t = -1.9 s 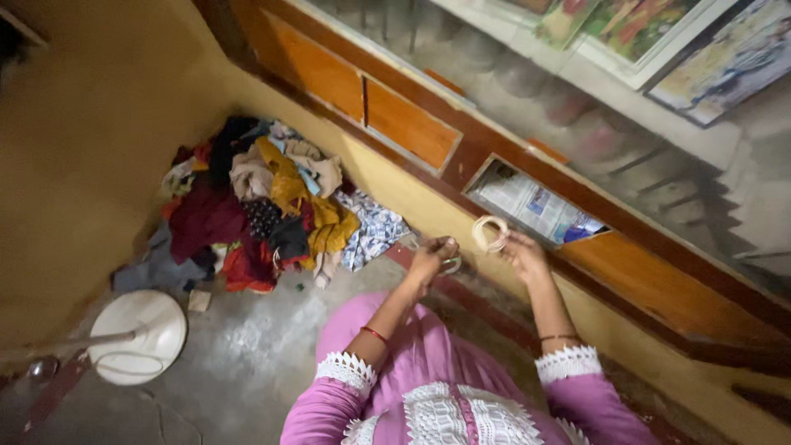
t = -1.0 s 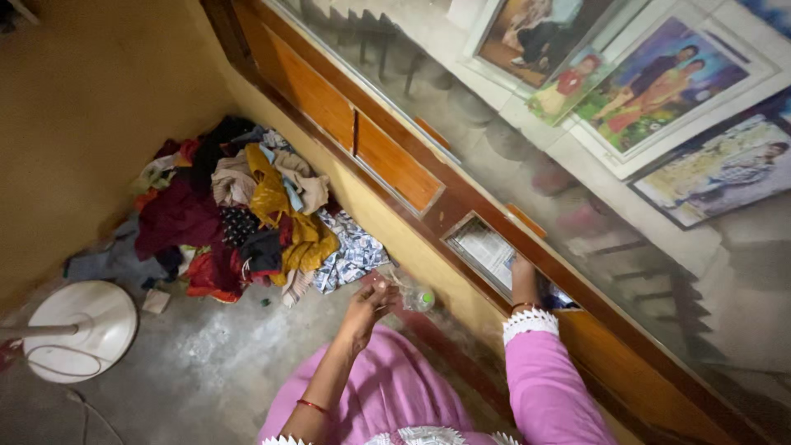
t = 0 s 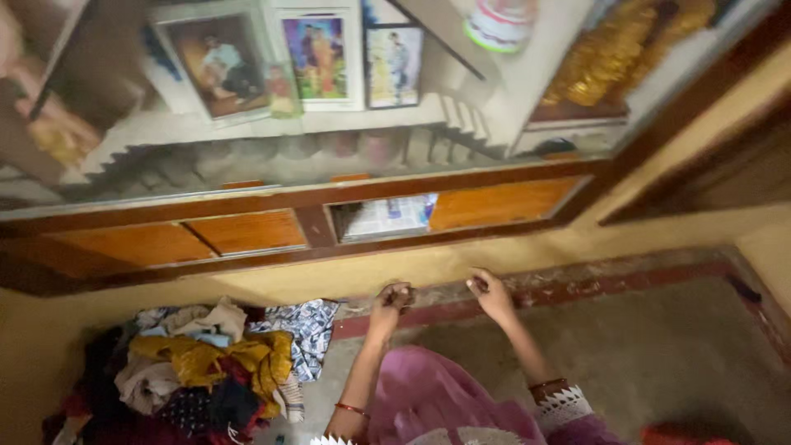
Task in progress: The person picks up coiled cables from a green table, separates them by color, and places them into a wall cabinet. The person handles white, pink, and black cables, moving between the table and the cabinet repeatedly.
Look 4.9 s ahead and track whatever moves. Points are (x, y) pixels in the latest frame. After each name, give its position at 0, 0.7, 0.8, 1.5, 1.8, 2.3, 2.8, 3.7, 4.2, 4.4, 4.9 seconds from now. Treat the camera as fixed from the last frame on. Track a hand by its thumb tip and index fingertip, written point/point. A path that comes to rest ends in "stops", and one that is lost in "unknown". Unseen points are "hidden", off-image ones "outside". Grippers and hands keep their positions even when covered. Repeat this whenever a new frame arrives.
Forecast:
left hand: (404, 291)/(408, 288) (531, 374)/(534, 343) (570, 394)/(574, 363) outside outside outside outside outside outside outside outside
right hand: (466, 281)/(469, 268) (626, 394)/(639, 379) (674, 429)/(687, 414) outside outside outside outside outside outside outside outside

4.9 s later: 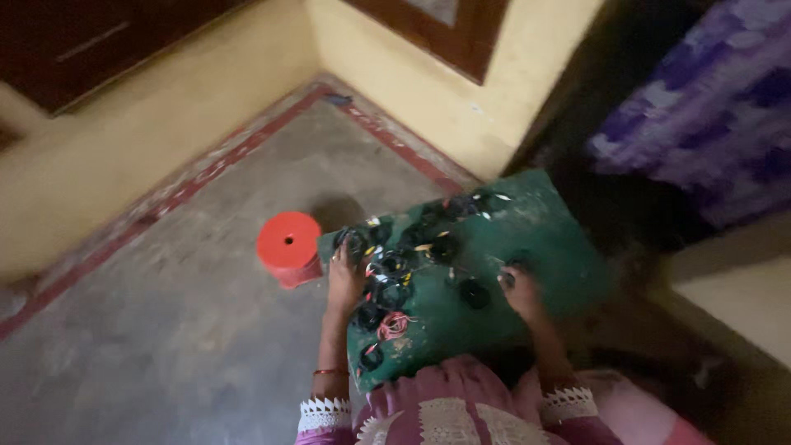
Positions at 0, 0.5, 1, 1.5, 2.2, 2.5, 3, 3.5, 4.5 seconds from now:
pink coiled cable: (394, 325) (394, 325) (394, 325) (394, 325) (394, 325) (394, 325) (389, 287) (398, 285) (356, 251)
black cable coil with tan plug: (442, 248) (442, 248) (412, 246) (436, 231) (465, 219) stops
black cable coil with yellow plug: hidden hidden hidden (435, 237) (461, 225) stops
left hand: (365, 263)/(352, 238) (363, 258)/(345, 235) (322, 297)/(300, 274) (306, 310)/(279, 293) (312, 307)/(291, 284) (313, 309)/(294, 288) (309, 322)/(288, 305) (344, 306)/(332, 293) (358, 250)/(357, 244)
right hand: (497, 276)/(501, 267) (473, 266)/(475, 257) (431, 260)/(416, 251) (450, 241)/(441, 232) (464, 252)/(462, 241) (425, 259)/(428, 252) (387, 287)/(398, 274) (398, 284)/(404, 280) (492, 244)/(501, 245)

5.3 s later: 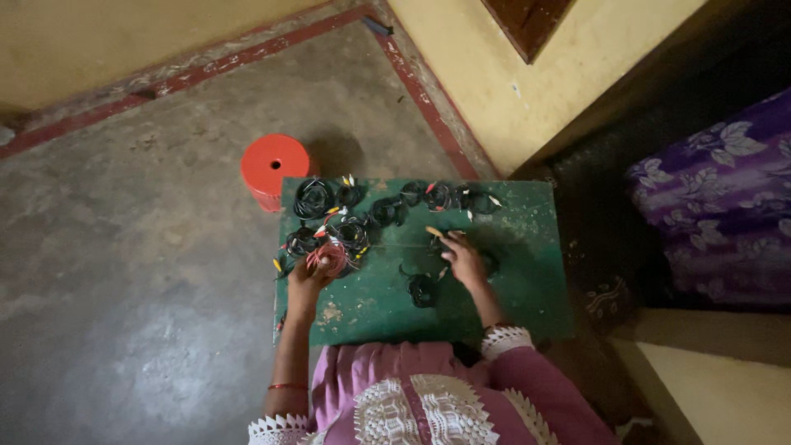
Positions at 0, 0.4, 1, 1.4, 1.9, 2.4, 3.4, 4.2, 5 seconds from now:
pink coiled cable: (326, 258) (323, 253) (323, 264) (302, 283) (269, 321) (225, 398) outside outside outside
small dark coiled cable: (413, 193) (413, 193) (413, 193) (413, 193) (395, 221) (350, 253) (276, 295) (33, 228) outside
black cable coil with tan plug: (447, 241) (484, 229) (509, 240) (510, 244) (510, 244) (510, 244) hidden hidden hidden
left hand: (325, 258)/(325, 252) (324, 257)/(325, 250) (329, 262)/(329, 253) (321, 274)/(321, 264) (311, 290)/(310, 283) (310, 299)/(312, 290) (168, 380)/(174, 365) outside/(2, 360) outside
right hand: (442, 251)/(441, 232) (495, 221)/(488, 218) (482, 232)/(501, 218) (443, 221)/(443, 209) (403, 225)/(407, 220) (394, 228)/(389, 228) (320, 241)/(317, 242) (110, 192)/(108, 197) outside

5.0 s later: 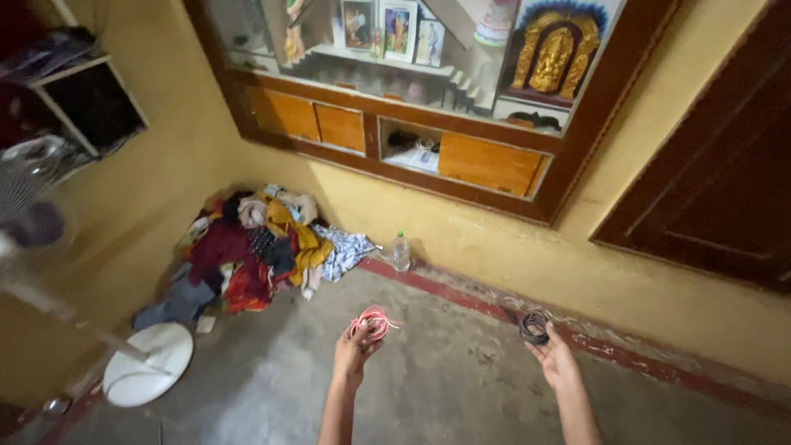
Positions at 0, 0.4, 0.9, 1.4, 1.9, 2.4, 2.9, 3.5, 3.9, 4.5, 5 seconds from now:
pink coiled cable: (371, 324) (377, 256) (369, 191) (376, 165) (382, 163) (384, 169) (399, 164) hidden hidden hidden hidden
small dark coiled cable: (534, 328) (474, 252) (421, 180) (420, 151) hidden hidden hidden hidden hidden hidden hidden
left hand: (363, 323)/(368, 318) (372, 255)/(376, 253) (364, 187)/(368, 188) (373, 161)/(378, 164) (380, 161)/(383, 164) (382, 165)/(384, 167) (389, 164)/(385, 173) (353, 181)/(354, 187) (354, 168)/(356, 174) (379, 155)/(375, 150) (415, 174)/(417, 158)
right hand: (547, 317)/(534, 315) (482, 246)/(476, 246) (422, 178)/(421, 180) (417, 154)/(422, 152) (435, 128)/(444, 124) (422, 144)/(430, 135) (402, 158)/(399, 159) (398, 164)/(401, 160) (401, 161)/(404, 151) (417, 162)/(420, 156) (475, 194)/(484, 193)

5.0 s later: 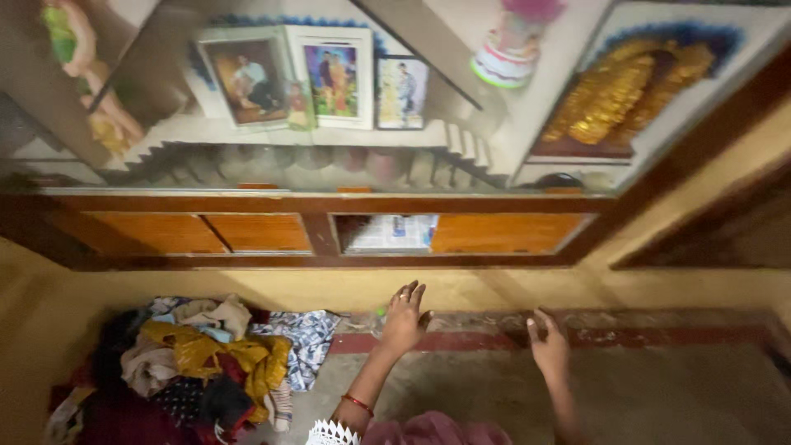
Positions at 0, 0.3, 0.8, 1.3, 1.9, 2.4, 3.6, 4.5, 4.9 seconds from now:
left hand: (430, 314)/(420, 284) (502, 364)/(500, 328) outside outside outside outside outside outside outside
right hand: (529, 318)/(537, 308) (607, 387)/(619, 374) outside outside outside unknown

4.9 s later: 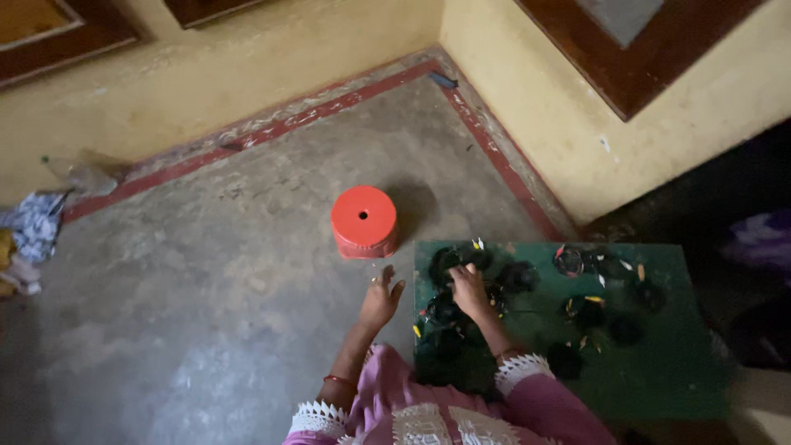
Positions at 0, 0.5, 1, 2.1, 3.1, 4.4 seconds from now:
large black coiled cable: (446, 266) (446, 269) (433, 266) (436, 287) (324, 364) (90, 322)
small black coiled cable: (518, 277) (518, 277) (518, 277) (472, 279) (417, 290) (203, 243)
left hand: (403, 283)/(391, 266) (435, 257)/(434, 251) (427, 264)/(419, 261) (425, 287)/(420, 280) (313, 370)/(311, 360) (93, 336)/(94, 331)
right hand: (456, 281)/(449, 270) (449, 282)/(449, 274) (454, 322)/(440, 312) (480, 285)/(473, 276) (422, 295)/(420, 288) (188, 239)/(189, 243)

